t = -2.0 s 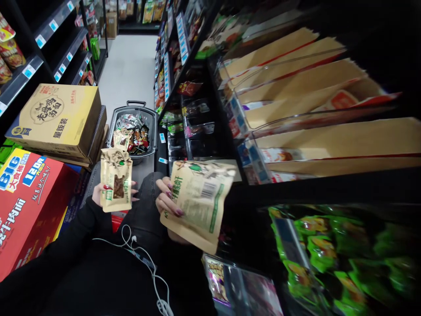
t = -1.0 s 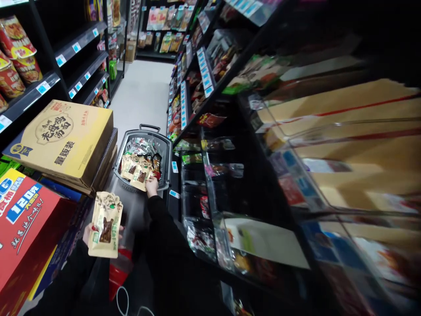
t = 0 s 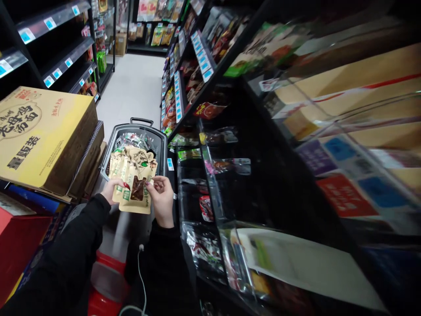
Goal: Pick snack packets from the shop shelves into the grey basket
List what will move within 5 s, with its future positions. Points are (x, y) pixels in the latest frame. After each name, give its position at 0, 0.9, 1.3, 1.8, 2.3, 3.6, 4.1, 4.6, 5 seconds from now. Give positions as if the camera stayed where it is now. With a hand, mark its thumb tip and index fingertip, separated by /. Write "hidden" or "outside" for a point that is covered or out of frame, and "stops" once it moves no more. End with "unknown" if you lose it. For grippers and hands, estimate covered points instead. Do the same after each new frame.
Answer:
tan snack packet: (139, 184) (176, 190) (180, 190) (168, 183) (133, 174) hidden hidden hidden hidden
tan snack packet: hidden (122, 168) (117, 165) (114, 164) (102, 159) (118, 167) (158, 184) (180, 187) (132, 173)
right hand: (148, 181)/(153, 178) (171, 179)/(162, 183) (171, 180)/(167, 187) (168, 182)/(167, 182) (141, 179)/(143, 172) (133, 170)/(132, 170) (152, 178)/(146, 180) (172, 176)/(158, 181) (142, 178)/(142, 173)

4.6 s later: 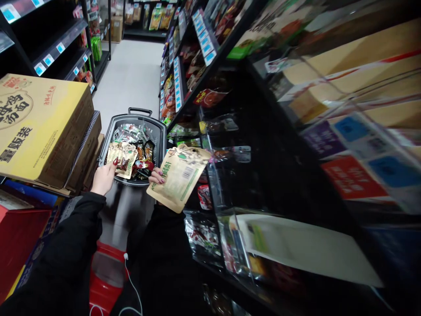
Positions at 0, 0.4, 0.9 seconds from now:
tan snack packet: (180, 177) (131, 165) (125, 159)
right hand: (172, 166)/(158, 172) (141, 169)/(141, 165) (120, 166)/(133, 160)

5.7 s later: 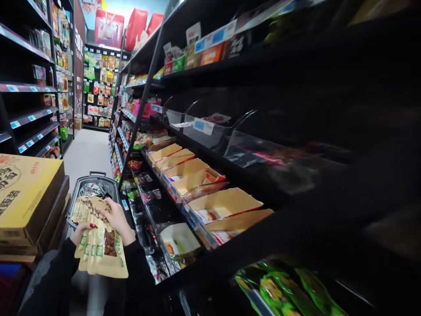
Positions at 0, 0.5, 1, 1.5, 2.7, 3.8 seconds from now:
stack of tan snack packets: (102, 241) (95, 236) (97, 226) (98, 228) (96, 229) (80, 214)
tan snack packet: hidden hidden hidden (103, 217) (108, 210) (123, 218)
left hand: (92, 225)/(94, 226) (95, 230)/(96, 220) (96, 225)/(96, 216) (99, 223)/(99, 217) (99, 225)/(99, 218) (80, 212)/(78, 206)
right hand: (100, 209)/(101, 205) (92, 208)/(92, 206) (100, 219)/(104, 216) (106, 216)/(107, 218) (117, 214)/(115, 218) (135, 217)/(133, 218)

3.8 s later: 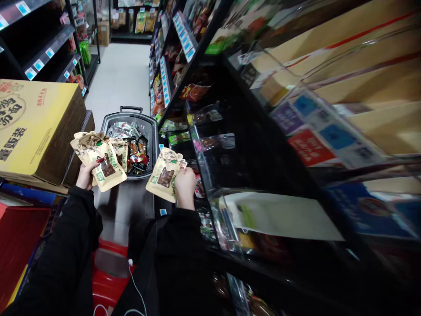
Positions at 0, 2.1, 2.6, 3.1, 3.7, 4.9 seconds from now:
stack of tan snack packets: (102, 162) (107, 165) (111, 167) (115, 169) (115, 176) (117, 172)
tan snack packet: (166, 175) (135, 158) stops
tan snack packet: hidden hidden hidden hidden (133, 167) (184, 175)
left hand: (101, 160)/(99, 152) (105, 163)/(104, 155) (109, 165)/(108, 157) (114, 168)/(115, 159) (116, 163)/(119, 160) (116, 164)/(118, 160)

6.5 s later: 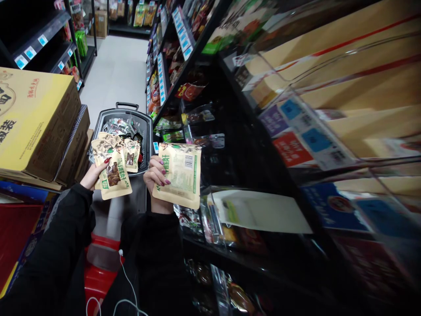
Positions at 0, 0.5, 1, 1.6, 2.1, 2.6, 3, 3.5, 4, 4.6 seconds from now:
stack of tan snack packets: (111, 169) (111, 169) (108, 165) (106, 165) (116, 177) (110, 168) (107, 161) (108, 162) (106, 161) (103, 160)
tan snack packet: (178, 175) (179, 175) (148, 156) (132, 154) stops
tan snack packet: hidden hidden hidden hidden hidden (137, 160) (168, 171) (165, 171) (154, 162) (148, 157)
left hand: (111, 160)/(113, 154) (111, 160)/(113, 154) (107, 157)/(109, 151) (104, 156)/(107, 152) (117, 165)/(118, 164) (118, 173)/(118, 164) (112, 167)/(112, 158) (113, 167)/(113, 159) (110, 164)/(109, 157) (107, 163)/(106, 155)
right hand: (162, 161)/(166, 165) (162, 160)/(165, 165) (155, 159)/(153, 158) (142, 155)/(143, 151) (119, 169)/(124, 168) (146, 160)/(146, 162) (158, 161)/(153, 165) (160, 161)/(153, 165) unknown

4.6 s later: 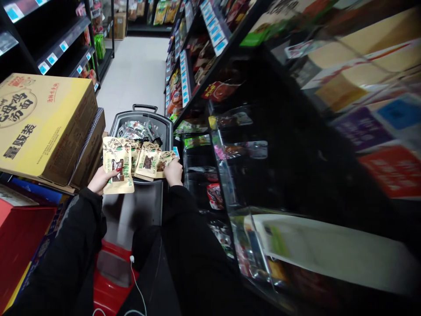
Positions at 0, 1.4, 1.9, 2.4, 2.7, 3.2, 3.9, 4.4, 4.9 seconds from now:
stack of tan snack packets: (118, 166) (178, 174) (177, 174) (178, 163) (174, 163) (166, 163) hidden hidden hidden
left hand: (122, 170)/(120, 161) (114, 159)/(122, 161) (114, 161)/(124, 164) (114, 160)/(124, 163) (113, 159)/(121, 162) (114, 161)/(122, 163) (127, 234)/(117, 228) (122, 252)/(122, 248) (122, 230)/(126, 227)
right hand: (168, 165)/(173, 160) (159, 166)/(155, 177) (161, 166)/(165, 175) (191, 167)/(188, 168) (184, 163)/(185, 164) (171, 165)/(173, 167) (178, 241)/(173, 233) unknown

